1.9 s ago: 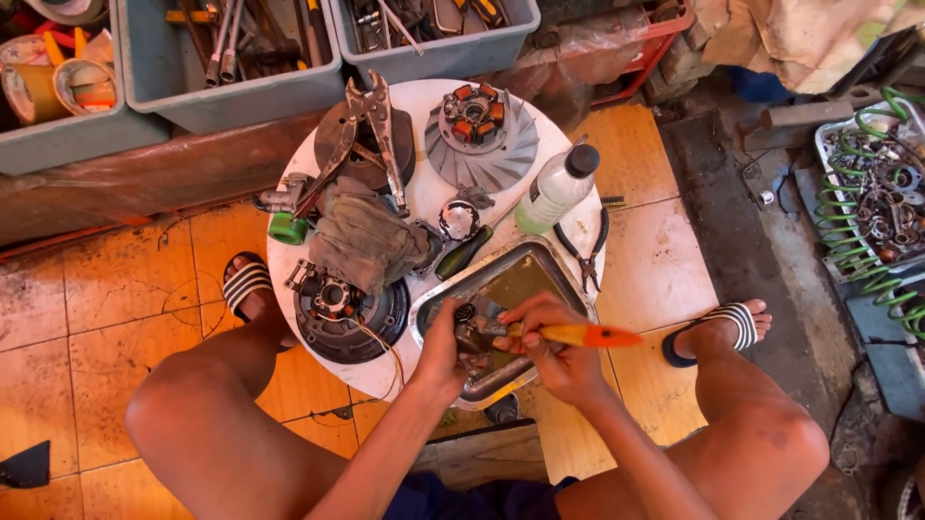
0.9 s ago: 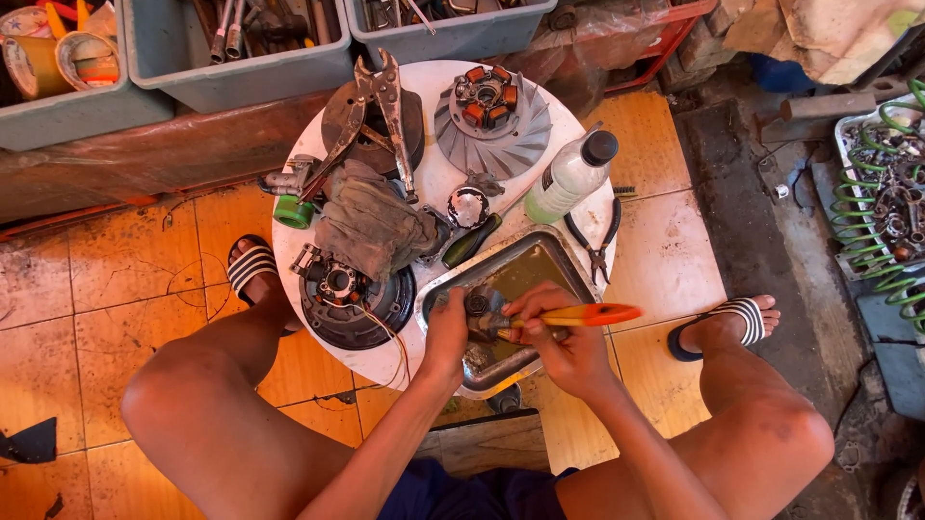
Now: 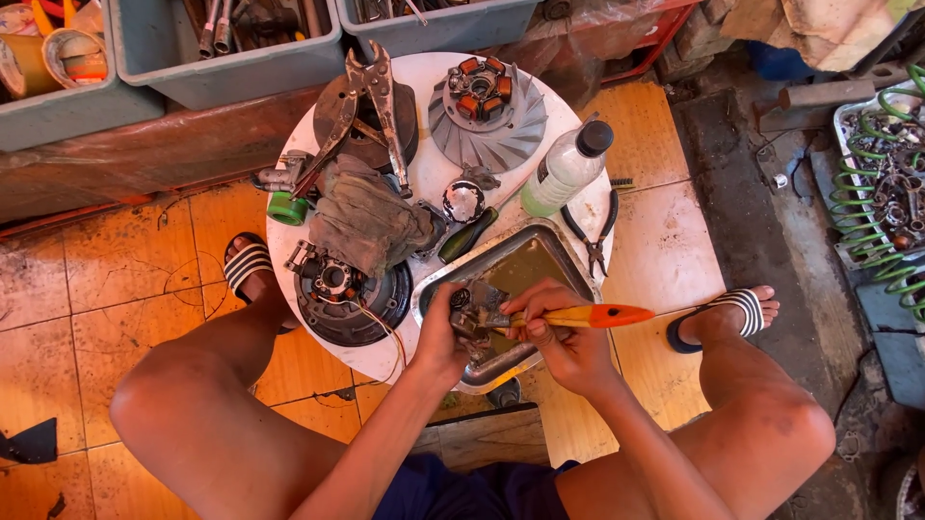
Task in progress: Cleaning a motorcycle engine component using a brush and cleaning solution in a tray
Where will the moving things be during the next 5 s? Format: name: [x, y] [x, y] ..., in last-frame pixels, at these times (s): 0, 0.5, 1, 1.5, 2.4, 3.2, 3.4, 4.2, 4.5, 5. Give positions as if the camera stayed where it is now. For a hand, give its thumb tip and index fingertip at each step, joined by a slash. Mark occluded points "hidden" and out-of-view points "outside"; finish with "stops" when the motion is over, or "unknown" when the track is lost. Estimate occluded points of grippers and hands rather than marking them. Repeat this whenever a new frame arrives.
paintbrush with yellow and orange handle: [569, 316] [559, 330] [570, 324] [574, 313] [571, 309] [565, 321] [566, 320] [563, 329] [557, 335] [551, 345]
grey metal carburetor body: [476, 313] [474, 318] [476, 317] [479, 318] [497, 317] stops
left hand: [469, 276]/[473, 294] [463, 279]/[475, 297] [463, 283]/[474, 307] [473, 281]/[478, 305] [470, 298]/[489, 334] [456, 314]/[482, 337] [457, 317]/[482, 339] [454, 304]/[474, 337] stops
right hand: [532, 318]/[526, 319] [518, 336]/[513, 336] [532, 324]/[526, 329] [537, 318]/[531, 321] [533, 309]/[531, 313] [523, 315]/[521, 316] [521, 315]/[520, 318] [515, 336]/[512, 339] [512, 338]/[512, 344] [512, 351]/[515, 351]

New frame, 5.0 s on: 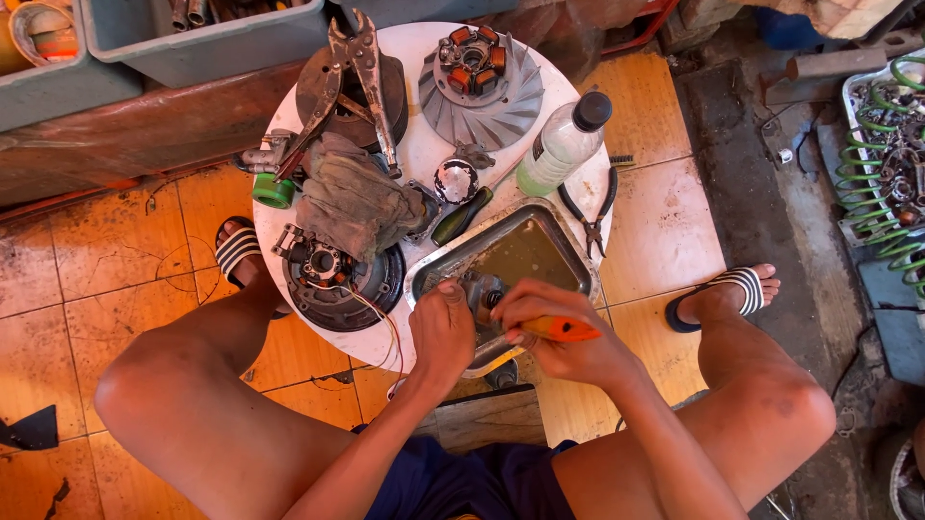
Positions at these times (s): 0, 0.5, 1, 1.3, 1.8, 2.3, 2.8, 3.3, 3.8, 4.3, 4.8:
paintbrush with yellow and orange handle: [543, 326] [546, 318] [546, 323] [530, 336] [537, 320] [527, 323] [532, 317] [543, 319] [548, 321] [548, 316] [549, 308]
grey metal carburetor body: [483, 299] [485, 300] [484, 294] [482, 293] [465, 285] [465, 286] [469, 289] [471, 288] stops
left hand: [446, 280]/[468, 316] [437, 274]/[469, 322] [446, 271]/[466, 316] [456, 276]/[477, 294] [426, 258]/[462, 286] [431, 275]/[456, 293] [439, 273]/[459, 298] [439, 271]/[472, 293] [442, 274]/[476, 294] [450, 276]/[477, 288] [454, 282]/[472, 289]
right hand: [503, 334]/[507, 334] [506, 327]/[506, 332] [504, 321]/[502, 323] [495, 332]/[491, 331] [497, 315]/[494, 313] [493, 316]/[492, 314] [498, 312]/[497, 308] [510, 308]/[508, 305] [508, 307]/[508, 303] stops

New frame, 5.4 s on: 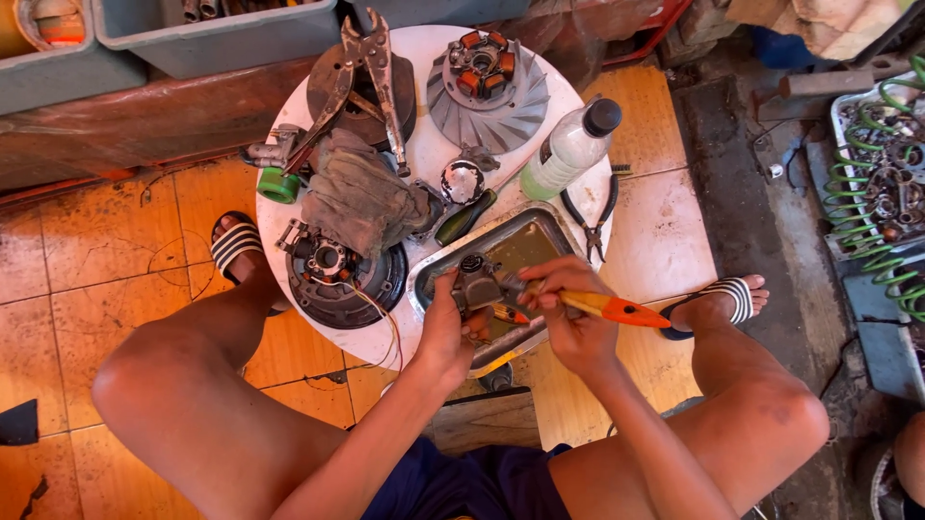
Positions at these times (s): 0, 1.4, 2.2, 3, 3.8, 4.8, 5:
paintbrush with yellow and orange handle: [584, 300] [614, 269] [620, 270] [624, 288] [588, 300] [584, 301] [579, 306]
grey metal carburetor body: [478, 287] [500, 304] [499, 305] [513, 305] [510, 292] stops
left hand: [452, 268]/[488, 289] [484, 275]/[493, 315] [485, 271]/[495, 315] [500, 289]/[512, 317] [501, 272]/[523, 276] [492, 283]/[501, 272] [501, 282]/[503, 273]
right hand: [546, 295]/[546, 292] [589, 269]/[574, 273] [586, 270]/[582, 272] [591, 293]/[581, 293] [547, 298]/[544, 299] [539, 299]/[536, 301] [544, 299]/[539, 305]

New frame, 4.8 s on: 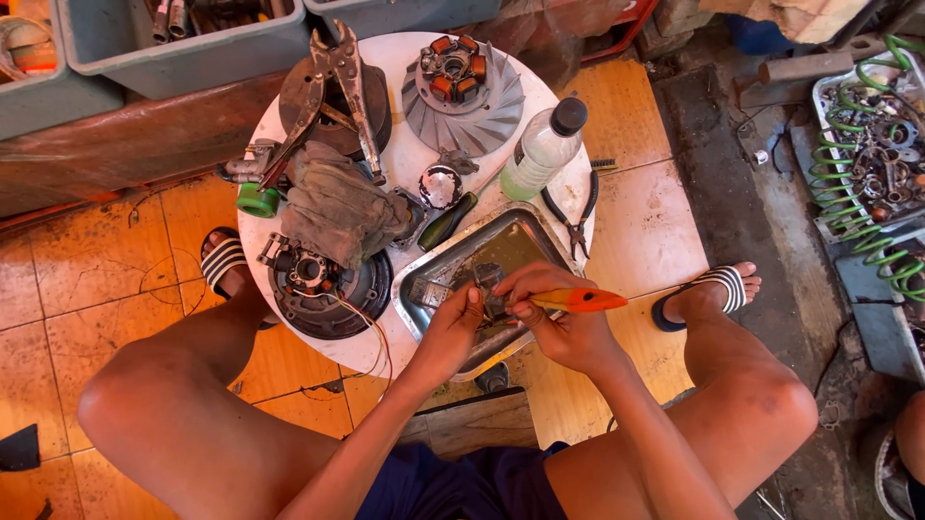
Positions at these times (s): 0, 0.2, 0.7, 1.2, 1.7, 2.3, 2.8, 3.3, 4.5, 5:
paintbrush with yellow and orange handle: [555, 299] [550, 305] [539, 315] [555, 320] [546, 325] [551, 321] [546, 321] [561, 301] [547, 292] [564, 296]
grey metal carburetor body: [487, 292] [488, 291] [479, 285] [480, 283] [487, 290] [485, 289] [488, 294] [474, 282] [478, 284] [467, 282]
left hand: [471, 286]/[481, 274] [478, 285]/[482, 275] [455, 278]/[478, 277] [461, 270]/[466, 265] [468, 278]/[476, 273] [466, 274]/[473, 269] [467, 284]/[474, 279] [447, 270]/[462, 269] [458, 283]/[465, 275] [445, 278]/[451, 266]
right hand: [510, 300]/[508, 302] [514, 300]/[511, 306] [502, 309]/[501, 317] [513, 301]/[510, 323] [501, 311]/[504, 323] [504, 309]/[511, 329] [499, 308]/[505, 324] [526, 281]/[516, 284] [511, 272]/[504, 298] [520, 267]/[502, 279]

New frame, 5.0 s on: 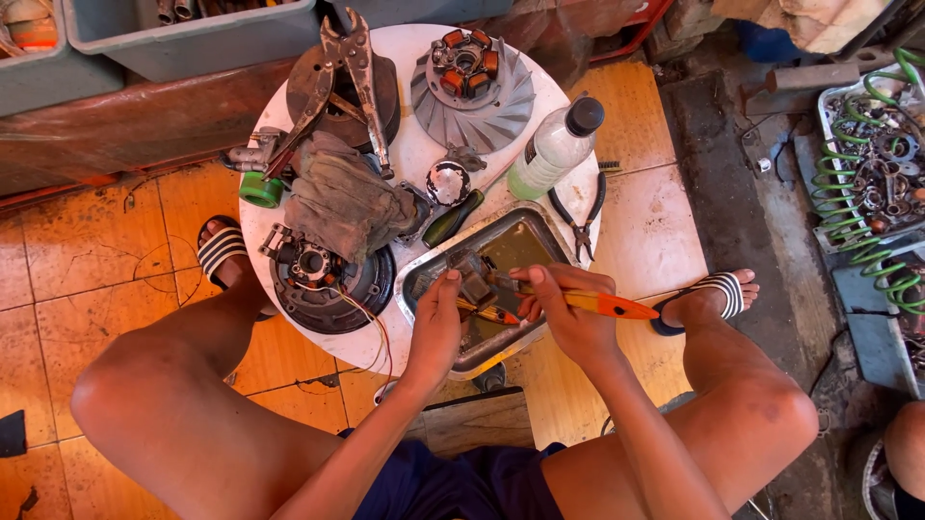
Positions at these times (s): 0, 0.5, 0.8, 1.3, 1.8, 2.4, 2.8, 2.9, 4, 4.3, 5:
paintbrush with yellow and orange handle: [575, 299] [574, 297] [588, 294] [586, 292] [566, 313] [572, 310] [576, 311] [587, 298] [550, 278] [550, 280] [553, 269]
left hand: [453, 276]/[458, 264] [463, 282]/[465, 274] [452, 268]/[486, 272] [441, 276]/[468, 296] [443, 264]/[469, 281] [445, 259]/[465, 279] [443, 256]/[473, 269] [443, 256]/[470, 268] [438, 263]/[481, 277] [465, 272]/[483, 305] [449, 269]/[459, 281]
right hand: [532, 268]/[512, 279] [532, 272]/[518, 290] [547, 263]/[523, 279] [550, 265]/[525, 278] [536, 281]/[509, 286] [549, 272]/[520, 275] [552, 272]/[523, 279] [566, 261]/[530, 269] [542, 273]/[542, 270] [537, 274]/[535, 269] [526, 264]/[523, 266]

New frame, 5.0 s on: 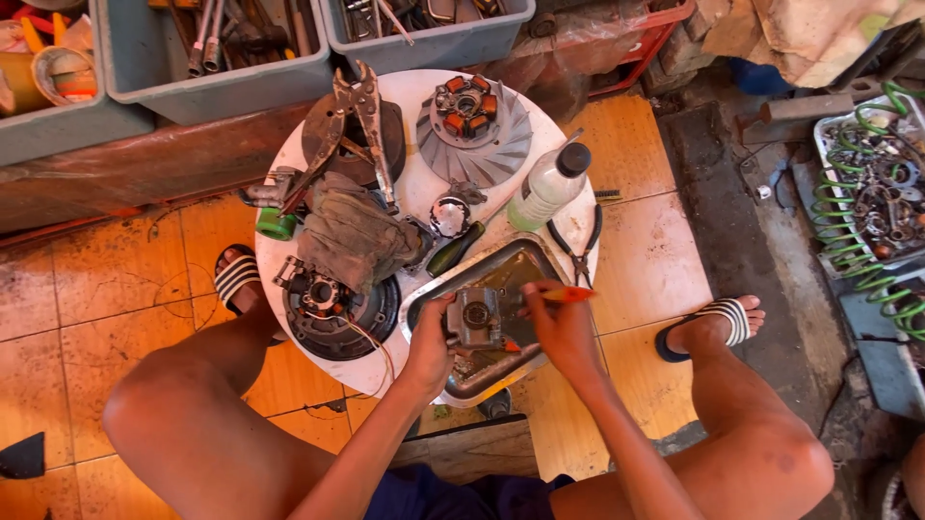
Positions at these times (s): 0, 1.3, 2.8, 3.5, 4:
paintbrush with yellow and orange handle: [552, 296] [572, 330] [559, 332] [558, 323] [542, 330]
grey metal carburetor body: [474, 319] [489, 313] [489, 309] stops
left hand: [452, 296]/[462, 307] [474, 304]/[482, 298] [478, 298]/[486, 291] [477, 304]/[483, 301] [460, 295]/[480, 294]
right hand: [526, 291]/[524, 293] [525, 311]/[520, 313] [510, 318]/[507, 318] [513, 317]/[510, 321] [504, 330]/[502, 327]

